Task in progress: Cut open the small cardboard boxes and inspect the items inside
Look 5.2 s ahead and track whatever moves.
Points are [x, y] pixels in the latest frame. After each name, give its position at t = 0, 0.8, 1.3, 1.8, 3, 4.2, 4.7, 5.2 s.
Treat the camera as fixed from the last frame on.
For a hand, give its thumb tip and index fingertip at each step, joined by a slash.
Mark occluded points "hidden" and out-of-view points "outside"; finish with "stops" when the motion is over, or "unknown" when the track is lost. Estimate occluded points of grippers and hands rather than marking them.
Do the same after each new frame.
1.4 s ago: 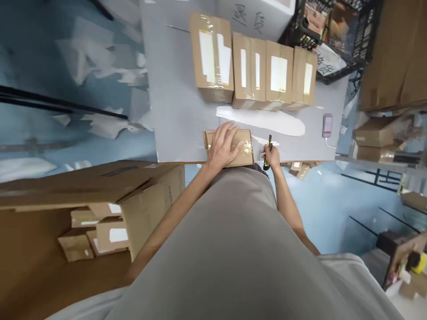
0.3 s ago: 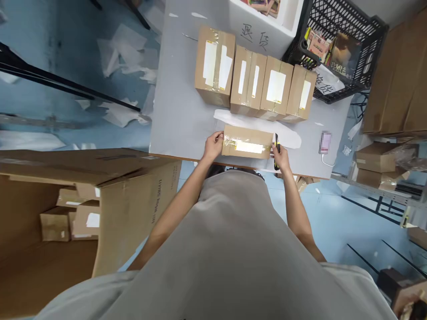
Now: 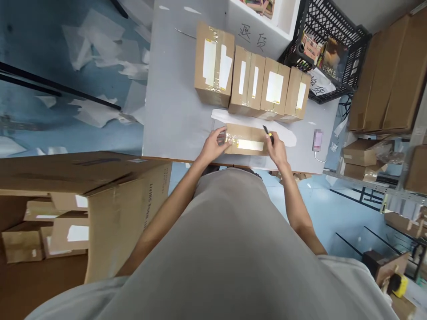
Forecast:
small taped cardboard box: [246, 140] [248, 141] [250, 141] [248, 143] [219, 138] [227, 139] [228, 139] [230, 144]
black and yellow utility knife: [270, 136] [241, 143] [256, 144] [286, 148] [258, 143] [214, 150] [208, 148] hidden
left hand: [230, 142]/[227, 129] [231, 147]/[232, 134] [230, 146]/[231, 135] [230, 145]/[226, 135] [207, 133]/[204, 134] [210, 133]/[212, 127] [210, 134]/[213, 128] [211, 136]/[214, 130]
right hand: [266, 135]/[264, 138] [233, 143]/[238, 141] [245, 141]/[242, 142] [278, 149]/[275, 149] [248, 136]/[248, 136] [210, 153]/[211, 140] [210, 153]/[211, 143] unknown

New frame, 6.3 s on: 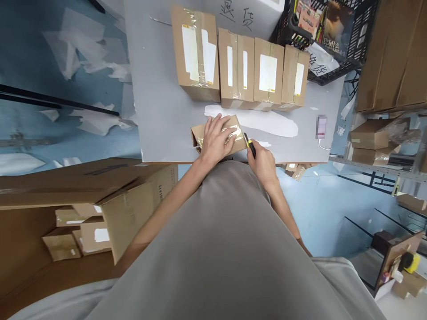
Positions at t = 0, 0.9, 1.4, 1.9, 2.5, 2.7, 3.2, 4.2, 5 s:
black and yellow utility knife: [250, 146] [243, 137] hidden hidden hidden hidden [248, 133] [250, 143] [285, 139]
left hand: [236, 135]/[237, 132] [235, 135]/[237, 133] [236, 138]/[239, 136] [236, 138]/[239, 137] [236, 139]/[238, 137] [236, 139]/[239, 137] [238, 139]/[240, 138] [236, 139]/[238, 138] [201, 144]/[187, 137]
right hand: [251, 149]/[249, 140] [245, 141]/[245, 135] [248, 142]/[246, 137] [250, 147]/[246, 140] [250, 145]/[247, 137] [248, 144]/[246, 135] [252, 142]/[249, 139] [251, 151]/[246, 150] [283, 145]/[287, 139]

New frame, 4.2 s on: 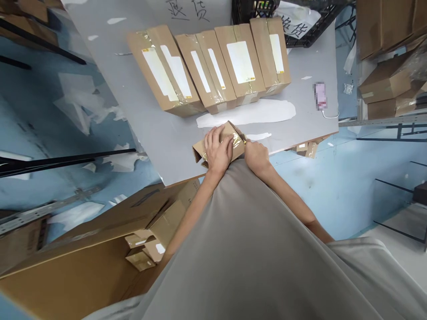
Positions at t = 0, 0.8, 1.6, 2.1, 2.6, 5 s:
small taped cardboard box: [220, 145] [218, 144] [240, 131] [242, 129] [227, 136] [235, 143]
black and yellow utility knife: [246, 140] [284, 121] [286, 131] stops
left hand: [232, 140]/[234, 138] [202, 157]/[188, 153] [235, 143]/[226, 132] [210, 131]/[216, 133] [202, 144]/[199, 142] [240, 141]/[238, 134]
right hand: [250, 148]/[246, 148] [283, 128]/[286, 121] [249, 128]/[253, 114] [267, 120]/[265, 116] [252, 128]/[248, 128] [260, 138]/[252, 128]

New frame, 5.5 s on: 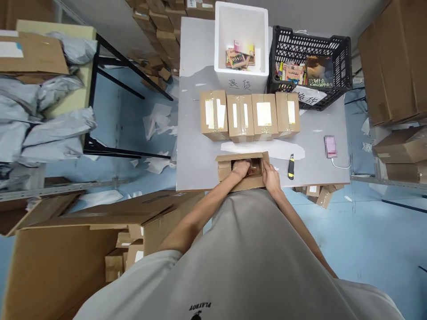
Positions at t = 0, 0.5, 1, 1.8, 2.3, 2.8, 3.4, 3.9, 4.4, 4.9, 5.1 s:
small taped cardboard box: [246, 171] [246, 161] [247, 165] [247, 165] [245, 164] [247, 163] stops
pink booklet with colorful cover: [254, 167] [252, 159] [251, 162] [248, 164] [279, 155] [277, 158] [260, 160] [243, 163] [228, 153] [216, 161] [224, 169]
left hand: [248, 171]/[248, 169] [245, 162]/[246, 160] [243, 164]/[246, 165] [234, 167]/[241, 164] [254, 176]/[256, 169] [247, 166]/[249, 166] [223, 167]/[230, 157] [237, 165]/[237, 167] [217, 162]/[222, 162] [211, 179]/[220, 173] [225, 191]/[228, 184]
right hand: [266, 170]/[262, 161] [266, 165]/[261, 159] [255, 169]/[251, 162] [258, 163]/[258, 163] [294, 158]/[293, 158] [290, 157]/[288, 158] [250, 164]/[246, 165] [245, 144]/[248, 135] [235, 154]/[244, 141] [210, 176]/[218, 165] [218, 183]/[224, 180]

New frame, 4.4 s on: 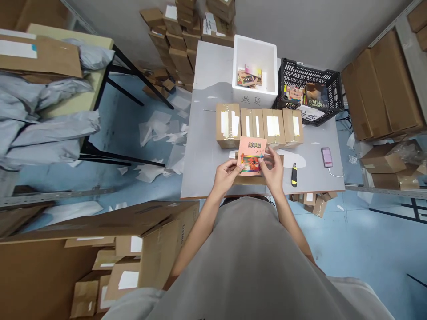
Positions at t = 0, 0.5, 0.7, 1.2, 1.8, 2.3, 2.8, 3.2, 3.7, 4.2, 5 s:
pink booklet with colorful cover: [252, 156] [240, 163] [247, 171] [274, 199] [293, 211] [282, 201] [253, 174] [238, 153] [258, 161] [262, 170] [225, 174]
left hand: [245, 164]/[244, 165] [238, 179]/[242, 176] [248, 191]/[250, 185] [260, 209]/[259, 199] [286, 220]/[277, 206] [276, 211]/[268, 198] [247, 179]/[244, 174] [239, 162]/[238, 158] [253, 163]/[245, 156] [256, 170]/[253, 166] [212, 178]/[217, 170]
right hand: [259, 158]/[264, 147] [237, 177]/[240, 168] [244, 183]/[245, 182] [283, 206]/[273, 198] [304, 217]/[288, 207] [292, 205]/[279, 198] [261, 174]/[255, 170] [237, 162]/[240, 154] [268, 164]/[261, 160] [273, 172]/[265, 168] [232, 175]/[234, 168]

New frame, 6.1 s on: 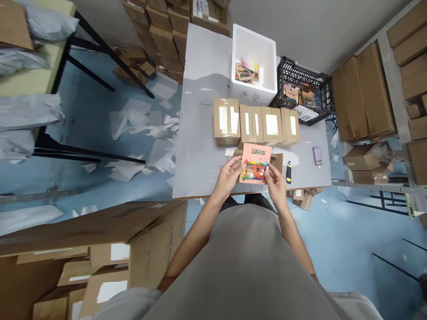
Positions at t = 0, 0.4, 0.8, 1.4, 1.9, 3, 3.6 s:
pink booklet with colorful cover: [255, 164] [267, 147] [280, 146] [253, 149] [245, 160] [268, 151] [283, 155]
left hand: [247, 163]/[246, 157] [268, 151]/[259, 146] [277, 147]/[267, 144] [253, 154]/[250, 152] [238, 167]/[246, 168] [268, 163]/[265, 161] [272, 155]/[270, 156]
right hand: [265, 170]/[263, 161] [272, 154]/[268, 146] [287, 147]/[275, 153] [266, 156]/[261, 149] [240, 170]/[239, 160] [270, 157]/[263, 157] [291, 158]/[288, 156]

